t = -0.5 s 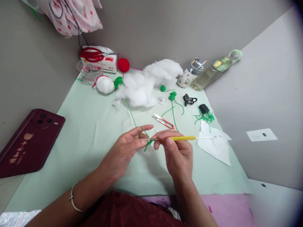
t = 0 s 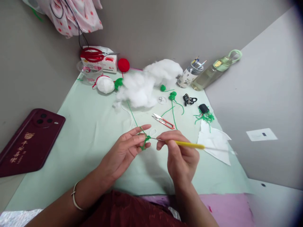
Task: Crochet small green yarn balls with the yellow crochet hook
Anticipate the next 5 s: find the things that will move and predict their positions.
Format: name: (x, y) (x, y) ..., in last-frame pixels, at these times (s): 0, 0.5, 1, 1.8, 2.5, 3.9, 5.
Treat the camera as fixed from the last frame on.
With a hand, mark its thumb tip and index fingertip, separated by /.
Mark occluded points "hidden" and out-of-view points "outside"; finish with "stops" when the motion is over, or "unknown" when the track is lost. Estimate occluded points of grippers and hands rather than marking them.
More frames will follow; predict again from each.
yellow crochet hook: (188, 144) (188, 144) (188, 147) (165, 162) (187, 141) (173, 139) hidden
small green crochet piece: (147, 139) (145, 138) (148, 141) (149, 144) (150, 147) (146, 141) hidden
large white stuffing clump: (137, 89) (137, 89) (137, 89) (137, 89) (137, 89) (137, 89) (171, 46)
left hand: (149, 136)/(152, 127) (147, 135)/(152, 129) (148, 136)/(150, 125) (149, 134)/(151, 127) (148, 143)/(151, 125) (147, 140)/(146, 137) unknown
right hand: (163, 140)/(155, 138) (166, 139)/(159, 138) (164, 143)/(154, 141) (154, 143)/(147, 137) (172, 142)/(164, 143) (157, 138)/(150, 138) (168, 38)/(158, 39)

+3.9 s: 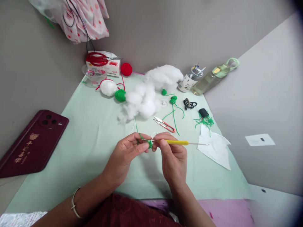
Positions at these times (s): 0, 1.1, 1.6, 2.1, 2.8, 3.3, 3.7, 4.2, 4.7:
yellow crochet hook: (177, 143) hidden hidden hidden (165, 152) (170, 148) (151, 183) (158, 173) (174, 146)
small green crochet piece: (150, 144) hidden hidden hidden (138, 151) (141, 151) (142, 150) (143, 149) (144, 148)
large white stuffing clump: (141, 99) (173, 53) (144, 69) (147, 76) stops
small white stuffing tuft: hidden (123, 117) (123, 117) (138, 109) hidden hidden hidden hidden hidden
right hand: (160, 141)/(154, 141) (172, 46)/(162, 47) (131, 81)/(130, 77) (137, 100)/(136, 101) (148, 148)/(140, 148) (154, 146)/(148, 147) (147, 156)/(137, 151) (146, 151)/(138, 146) (157, 144)/(149, 145)

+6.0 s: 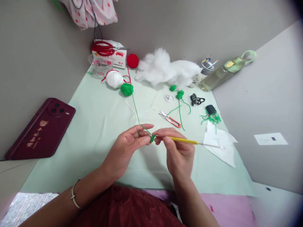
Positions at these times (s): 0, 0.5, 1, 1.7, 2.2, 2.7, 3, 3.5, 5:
yellow crochet hook: (183, 141) (185, 153) (171, 163) (191, 143) (190, 143) (188, 160) (190, 157) (187, 140) (183, 156)
small green crochet piece: (152, 139) (152, 139) (152, 146) (149, 138) (150, 137) (151, 138) stops
left hand: (152, 136)/(154, 127) (152, 136)/(155, 128) (154, 134)/(155, 126) (151, 134)/(152, 133) (152, 134)/(152, 135) (153, 135)/(153, 135) (153, 135)/(153, 134) (153, 135)/(152, 134) (154, 136)/(157, 129)
right hand: (165, 136)/(158, 136) (163, 142)/(155, 139) (157, 144)/(152, 138) (172, 138)/(165, 138) (171, 138)/(165, 137) (166, 146)/(159, 142) (167, 145)/(159, 142) (172, 138)/(163, 137) (163, 143)/(157, 139)

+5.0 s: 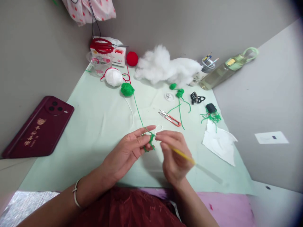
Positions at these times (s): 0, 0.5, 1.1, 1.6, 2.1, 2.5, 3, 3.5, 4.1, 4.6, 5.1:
yellow crochet hook: (182, 154) (180, 138) (182, 134) (181, 138) (185, 138) (186, 150) (173, 175) (162, 171) (183, 161) (179, 144) (184, 137)
small green crochet piece: (151, 138) (151, 136) (149, 139) (152, 137) (152, 138) (150, 137) (146, 135) (151, 138) (149, 139) (151, 142) (150, 145)
left hand: (152, 134)/(155, 127) (154, 136)/(152, 125) (151, 133)/(156, 128) (154, 138)/(152, 125) (152, 135)/(151, 125) (150, 136)/(149, 125) (147, 134)/(147, 130) (151, 139)/(148, 122) (150, 138)/(146, 119) (154, 142)/(155, 126) (155, 144)/(159, 129)
right hand: (162, 142)/(155, 137) (163, 134)/(158, 133) (172, 132)/(165, 135) (164, 134)/(158, 133) (169, 135)/(162, 136) (166, 142)/(157, 141) (153, 149)/(146, 145) (153, 148)/(145, 141) (160, 148)/(155, 144) (164, 141)/(158, 141) (173, 137)/(166, 140)

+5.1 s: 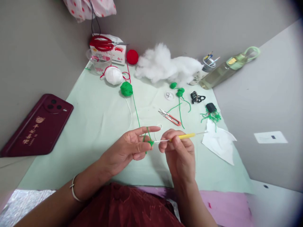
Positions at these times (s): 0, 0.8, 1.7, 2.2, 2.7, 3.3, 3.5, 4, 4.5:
yellow crochet hook: (185, 136) (184, 140) (187, 134) (172, 171) (183, 147) (182, 140) (184, 137) (187, 154) (181, 143)
small green crochet piece: (151, 144) (149, 133) (151, 136) stops
left hand: (155, 143)/(159, 128) (152, 131)/(150, 118) (152, 134)/(152, 121) (153, 137)/(151, 122) (156, 136)/(153, 121) (154, 135)/(153, 121) (153, 135)/(152, 121) (152, 137)/(152, 124) (154, 137)/(154, 124)
right hand: (174, 136)/(167, 139) (163, 136)/(156, 134) (173, 133)/(163, 134) (156, 147)/(148, 142) (160, 138)/(152, 136) (163, 135)/(158, 134) (167, 134)/(161, 133) (164, 145)/(155, 141) (164, 137)/(156, 137)

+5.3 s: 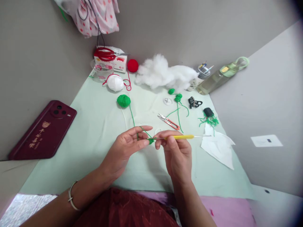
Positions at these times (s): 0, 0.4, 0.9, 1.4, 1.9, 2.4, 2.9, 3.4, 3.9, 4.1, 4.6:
yellow crochet hook: (182, 137) (185, 156) (186, 137) (185, 138) (182, 161) (159, 176) (177, 145) (176, 143) (184, 142) (182, 158) (159, 170)
right hand: (168, 136)/(159, 137) (164, 147)/(155, 144) (173, 136)/(164, 138) (171, 137)/(163, 138) (161, 148)/(152, 147) (152, 151)/(140, 147) (159, 139)/(152, 139) (162, 138)/(156, 136) (168, 140)/(159, 139) (162, 148)/(153, 145) (153, 148)/(145, 142)

